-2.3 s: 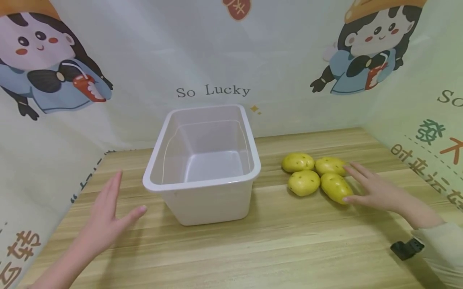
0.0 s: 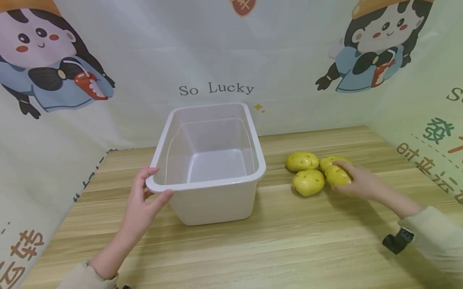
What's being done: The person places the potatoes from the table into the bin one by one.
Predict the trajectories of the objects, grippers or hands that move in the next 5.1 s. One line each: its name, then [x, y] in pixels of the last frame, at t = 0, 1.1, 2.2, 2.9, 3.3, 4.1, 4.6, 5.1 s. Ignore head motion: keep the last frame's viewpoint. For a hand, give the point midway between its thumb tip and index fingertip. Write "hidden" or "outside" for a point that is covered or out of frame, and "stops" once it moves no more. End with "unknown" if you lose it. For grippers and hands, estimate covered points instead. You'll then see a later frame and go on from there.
yellow potato: [339, 177] [331, 153] [301, 123] [264, 111] [243, 105] [207, 103] [201, 115] [201, 124]
right hand: [321, 172] [312, 148] [282, 119] [247, 110] [227, 104] [196, 102] [190, 114] [189, 124]

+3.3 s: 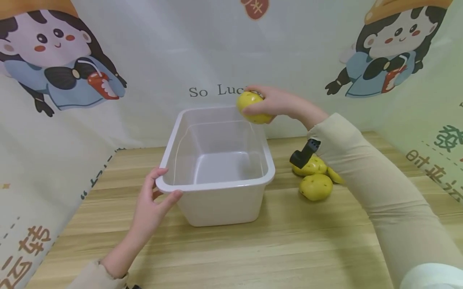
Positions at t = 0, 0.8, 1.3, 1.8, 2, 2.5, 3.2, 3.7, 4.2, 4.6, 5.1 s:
yellow potato: [255, 108] [220, 104] [213, 116] [212, 126] [208, 131] [223, 154] stops
right hand: [237, 107] [206, 103] [199, 115] [198, 125] [199, 126] [210, 120] [248, 111] [275, 126] [288, 143] [293, 157] [295, 170]

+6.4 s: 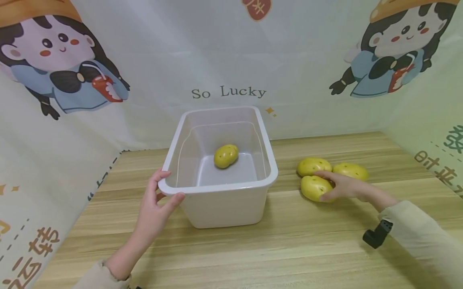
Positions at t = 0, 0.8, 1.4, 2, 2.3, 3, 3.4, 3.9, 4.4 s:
yellow potato: [317, 189] [315, 188] [316, 181] [314, 162] [312, 151] [305, 134] [297, 127] [285, 122] [271, 118]
right hand: [305, 183] [303, 183] [303, 176] [302, 157] [299, 147] [291, 132] [283, 126] [272, 122] [258, 119]

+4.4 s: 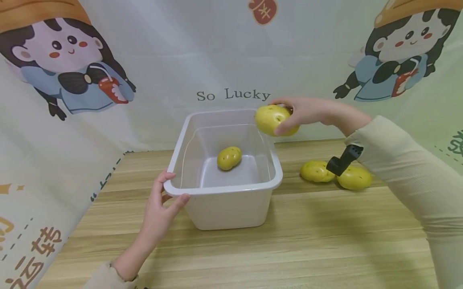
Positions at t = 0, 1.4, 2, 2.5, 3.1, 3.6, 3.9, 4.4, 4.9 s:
yellow potato: [276, 120] [239, 122] [229, 126] [222, 136] [238, 183] stops
right hand: [263, 121] [228, 123] [217, 125] [213, 127] [222, 118] [250, 110] [270, 109] [292, 120] [299, 140]

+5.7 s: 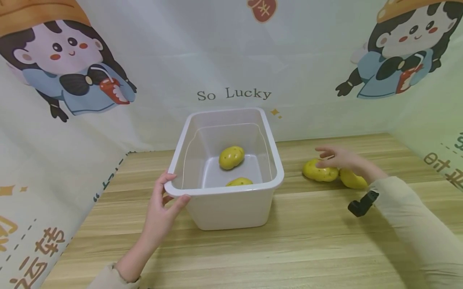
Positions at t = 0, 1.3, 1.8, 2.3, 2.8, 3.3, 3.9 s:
yellow potato: [320, 170] [318, 170] [320, 165] [319, 157] [319, 150] [320, 143] [316, 130]
right hand: [304, 157] [301, 166] [301, 160] [301, 153] [301, 146] [301, 139] [297, 127]

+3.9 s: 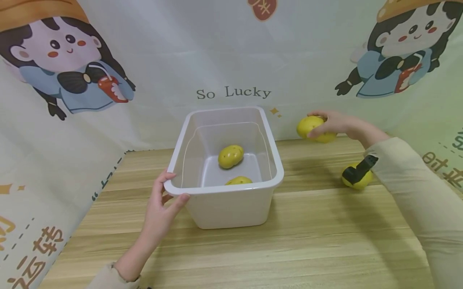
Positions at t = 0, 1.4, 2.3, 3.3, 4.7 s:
yellow potato: [316, 129] [268, 109] [241, 121] [209, 183] [209, 183]
right hand: [296, 126] [252, 108] [225, 121] [221, 115] [308, 93]

